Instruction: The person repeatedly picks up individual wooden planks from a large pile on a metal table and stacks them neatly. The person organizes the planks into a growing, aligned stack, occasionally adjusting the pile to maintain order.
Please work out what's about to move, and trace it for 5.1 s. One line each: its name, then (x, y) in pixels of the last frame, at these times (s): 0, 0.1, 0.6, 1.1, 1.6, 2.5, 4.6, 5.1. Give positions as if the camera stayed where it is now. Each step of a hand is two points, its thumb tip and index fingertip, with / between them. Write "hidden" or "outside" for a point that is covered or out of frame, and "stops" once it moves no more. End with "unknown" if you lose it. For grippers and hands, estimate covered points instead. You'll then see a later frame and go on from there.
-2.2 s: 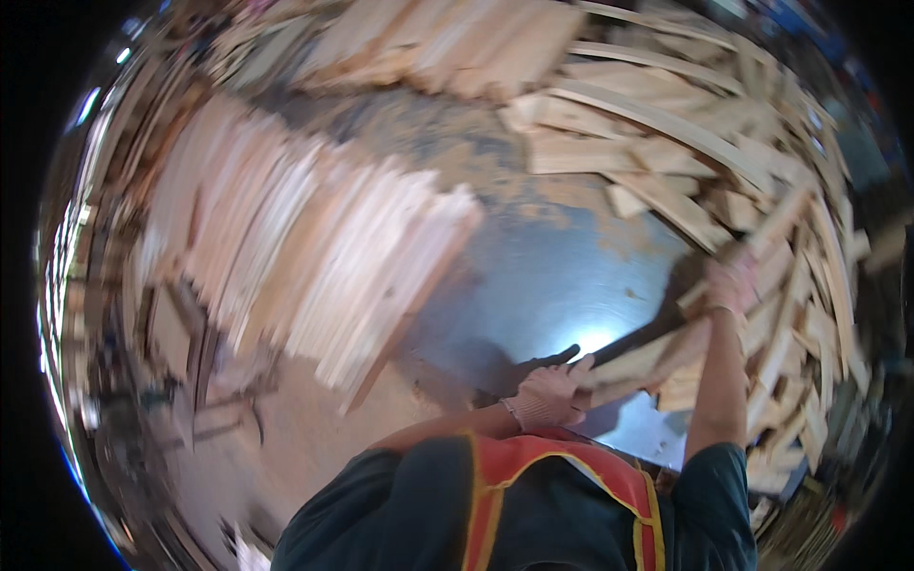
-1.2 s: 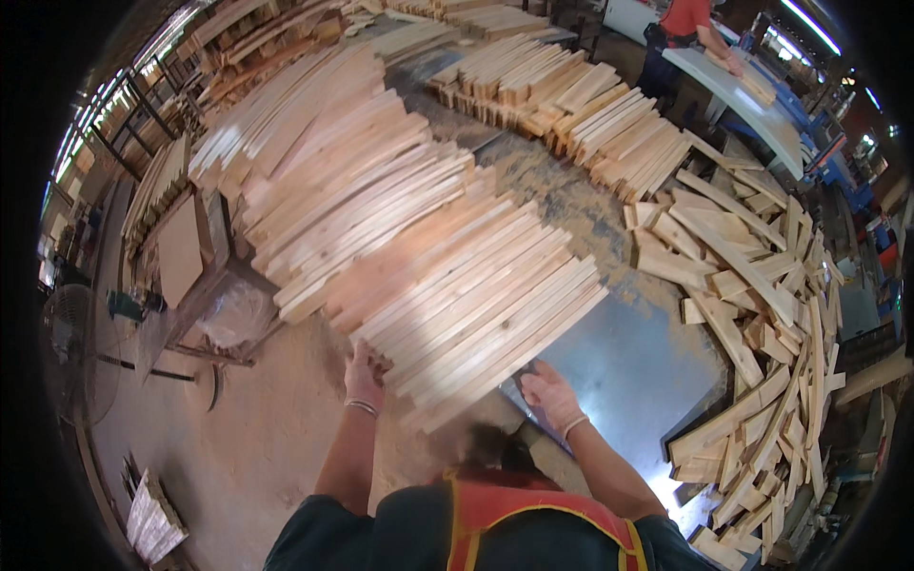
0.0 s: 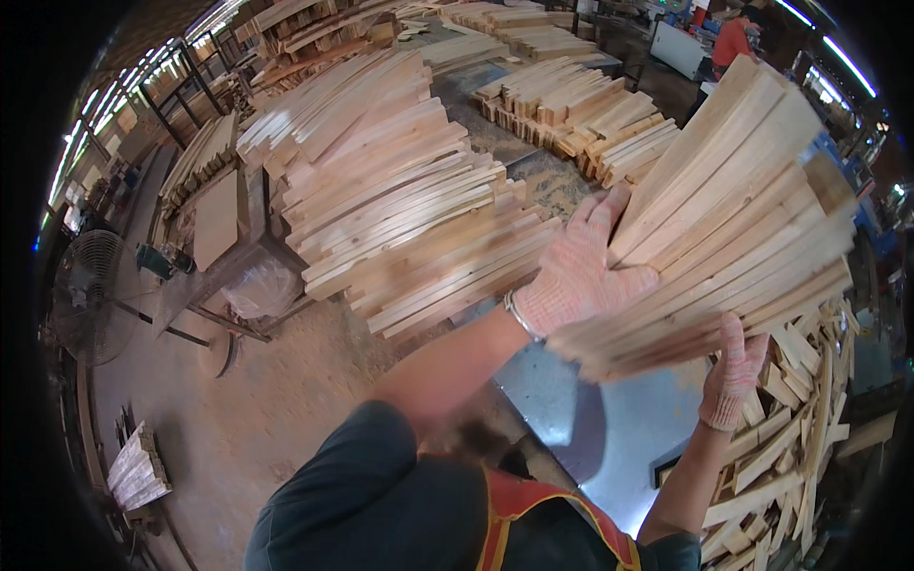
bundle of wooden planks: (707, 228) (725, 247) (518, 348) (506, 325) (501, 314) stops
wooden plank: hidden hidden (736, 492) (736, 492) (714, 472) (541, 355) hidden hidden
wooden plank: hidden hidden hidden hidden (765, 484) (753, 409) hidden hidden
wooden plank: hidden hidden hidden hidden hidden hidden (536, 330) (495, 344)
wooden plank: hidden hidden hidden hidden hidden hidden (542, 357) (507, 361)
left hand: (649, 281)/(609, 195) (629, 291)/(601, 201) (455, 321)/(476, 304) (520, 407)/(539, 370) (631, 480)/(645, 450) (480, 399)/(490, 366) (480, 401)/(475, 383) (336, 287)/(339, 253)
right hand: (721, 318)/(741, 296) (705, 334)/(729, 312) (528, 410)/(552, 388) (538, 384)/(555, 368) (682, 491)/(712, 485) (683, 434)/(719, 438) (553, 388)/(554, 374) (717, 466)/(745, 464)

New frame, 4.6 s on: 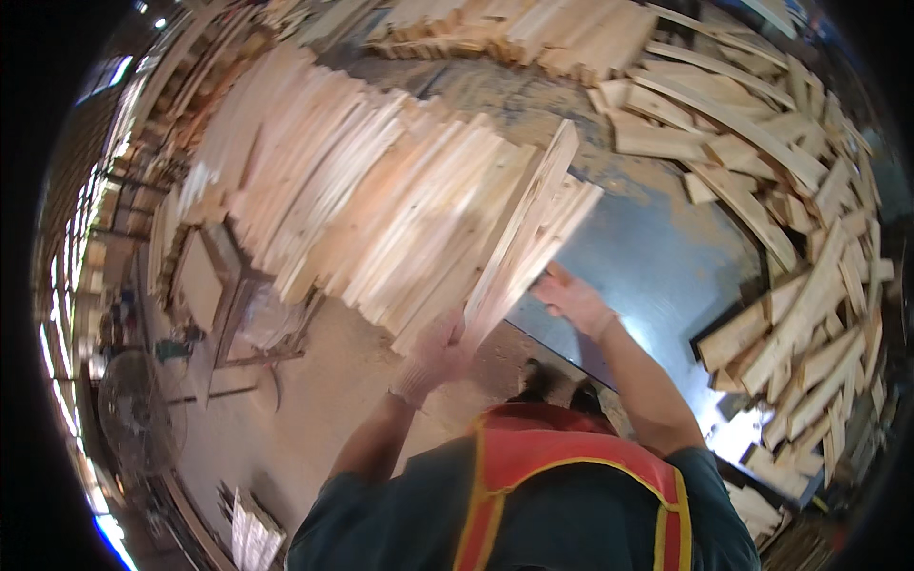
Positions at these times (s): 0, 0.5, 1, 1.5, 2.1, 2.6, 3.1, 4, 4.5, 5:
wooden plank: (520, 236) (486, 266) hidden hidden hidden hidden hidden hidden hidden hidden
wooden plank: (540, 260) (506, 278) hidden hidden hidden hidden hidden hidden hidden hidden
wooden plank: hidden (815, 289) (704, 307) (683, 297) (532, 281) (532, 281) hidden hidden hidden hidden
wooden plank: hidden hidden (812, 312) (795, 307) (591, 282) (563, 282) (563, 282) hidden hidden hidden
brownish wooden plank: hidden (753, 312) (753, 312) (753, 312) (753, 312) (753, 312) (721, 313) (553, 291) hidden hidden
wooden plank: hidden hidden hidden hidden (814, 309) (820, 297) (750, 342) (566, 301) stops
wooden plank: hidden hidden hidden hidden (832, 396) (832, 396) (832, 396) (832, 396) (821, 378) (711, 375)
left hand: (472, 334)/(464, 316) (310, 286)/(299, 255) (614, 367)/(620, 309) (611, 393)/(619, 349) (542, 395)/(545, 344) (637, 390)/(648, 337) (625, 399)/(639, 358) (554, 409)/(566, 363) (642, 420)/(660, 379) (643, 387)/(645, 372)
right hand: (546, 291)/(545, 274) (763, 325)/(794, 315) (772, 316)/(790, 314) (788, 299)/(804, 288) (562, 321)/(592, 291) (780, 331)/(776, 335) (673, 397)/(673, 380) (721, 325)/(729, 309) (812, 364)/(835, 365) (693, 375)/(713, 345)

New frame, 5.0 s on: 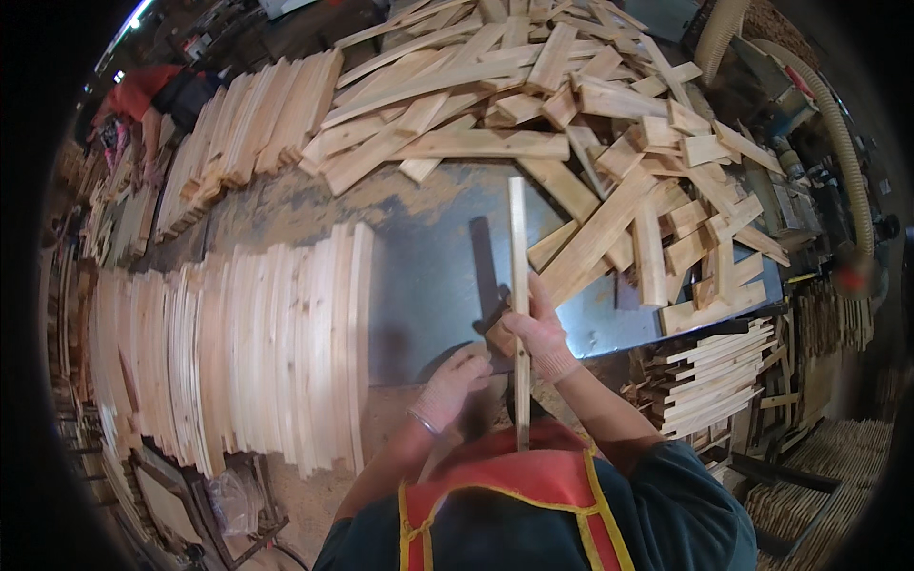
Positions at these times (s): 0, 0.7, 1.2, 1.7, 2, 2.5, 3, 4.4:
wooden plank: (520, 307) (364, 336) (364, 336) hidden hidden hidden hidden hidden
wooden plank: (583, 254) (576, 263) (530, 271) (441, 294) (377, 329) (392, 326) hidden hidden
wooden plank: hidden hidden (711, 193) (669, 196) (606, 206) (660, 143) (660, 143) hidden
wooden plank: hidden hidden (740, 227) (740, 227) (740, 227) (740, 227) (740, 221) (396, 331)
left hand: (479, 361)/(481, 346) (412, 386)/(391, 350) (493, 361)/(479, 323) (446, 399)/(435, 376) (381, 408)/(356, 373) (386, 400)/(363, 371) (465, 291)/(448, 238) (410, 442)/(380, 415)
right hand: (506, 320)/(517, 279) (569, 260)/(596, 247) (659, 237)/(679, 220) (667, 247)/(678, 223) (637, 270)/(639, 238) (401, 394)/(396, 376) (729, 265)/(740, 268) (494, 292)/(502, 260)

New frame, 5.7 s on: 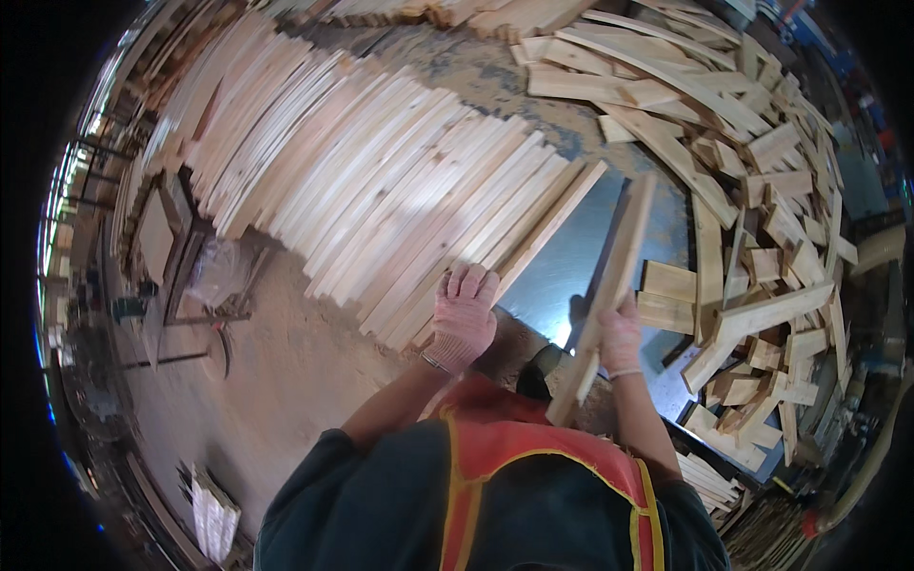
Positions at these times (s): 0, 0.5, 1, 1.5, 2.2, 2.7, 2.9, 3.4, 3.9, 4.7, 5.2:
wooden plank: (607, 295) (528, 269) hidden hidden hidden hidden hidden hidden hidden hidden hidden
bundle of wooden planks: (478, 243) (485, 255) (533, 265) (655, 113) (493, 258) (478, 258) (493, 253) (481, 253) stops
left hand: (489, 309)/(495, 272) (372, 307)/(387, 308) (505, 258)/(490, 244) (609, 169)/(554, 79) (411, 281)/(427, 252) (441, 292)/(438, 262) (451, 285)/(445, 258) (468, 163)/(461, 157) (481, 228)/(465, 209) (309, 201)/(314, 183) (292, 258)/(285, 258)
right hand: (603, 313)/(614, 279) (549, 267)/(576, 255) (575, 252)/(588, 244) (688, 186)/(702, 165) (520, 312)/(538, 285) (547, 232)/(559, 206) (551, 148)/(558, 129) (579, 176)/(595, 163) (523, 152)/(540, 128) (478, 278)/(526, 257) (479, 279)/(512, 267)

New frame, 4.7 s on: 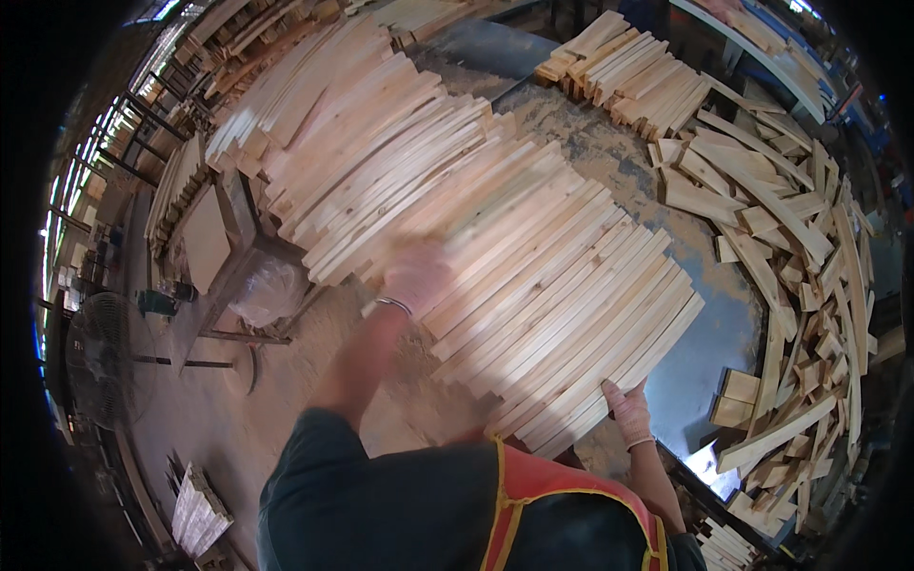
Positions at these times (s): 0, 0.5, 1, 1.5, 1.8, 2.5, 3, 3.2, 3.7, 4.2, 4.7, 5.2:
wide bundle of wooden planks: (568, 314) (567, 334) (611, 346) (620, 336) (616, 319) (635, 82) (628, 70) stops
wooden plank: hidden hidden hidden hidden hidden hidden hidden hidden (838, 380) (691, 318) (533, 262) (509, 242)
wooden plank: hidden hidden hidden hidden hidden hidden hidden hidden hidden (799, 417) (582, 289) (523, 255)
left hand: (427, 270)/(433, 250) (392, 325)/(378, 320) (486, 412)/(482, 407) (555, 367)/(537, 326) (546, 363)/(528, 308) (582, 43)/(579, 34) (567, 43)/(563, 43) (558, 67)/(557, 51) (661, 326)/(677, 295) (638, 347)/(643, 336) (485, 341)/(476, 319) (493, 336)/(496, 291)
right hand: (605, 382)/(639, 361) (607, 383)/(625, 368) (669, 382)/(678, 365) (668, 381)/(675, 366) (669, 378)/(670, 363) (704, 99)/(700, 104) (663, 134)/(680, 128) (676, 241)/(684, 241) (799, 375)/(824, 387) (809, 401)/(817, 414) (558, 366)/(570, 328) (603, 300)/(616, 282)

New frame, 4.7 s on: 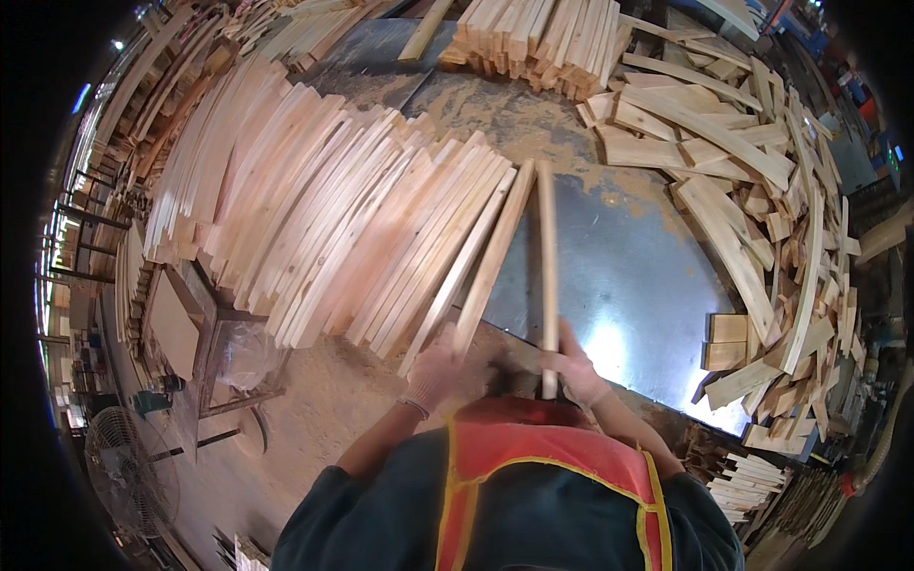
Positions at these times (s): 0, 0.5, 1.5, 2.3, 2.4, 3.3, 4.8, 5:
wooden plank: (493, 260) (462, 249) hidden hidden hidden hidden hidden hidden
wooden plank: (548, 278) (481, 257) (481, 257) hidden hidden hidden hidden hidden
wooden plank: hidden hidden (623, 300) (486, 247) (486, 247) hidden hidden hidden
wooden plank: hidden hidden (764, 364) (521, 258) (521, 258) (521, 258) hidden hidden
wooden plank: (731, 257) (731, 257) (731, 257) (731, 257) (736, 266) (560, 279) (512, 276) hidden
wooden plank: hidden hidden hidden hidden hidden (799, 238) (832, 231) (822, 242)
left hand: (464, 352)/(450, 331) (470, 347)/(462, 303) (609, 353)/(607, 339) (472, 322)/(464, 280) (497, 330)/(495, 285) (553, 294)/(547, 288) (582, 311)/(583, 265) (600, 303)/(607, 257)
right hand: (542, 360)/(546, 317) (573, 286)/(583, 261) (756, 367)/(765, 354) (607, 251)/(616, 241) (688, 257)/(711, 236) (675, 299)/(682, 279) (789, 191)/(799, 184) (813, 235)/(829, 232)

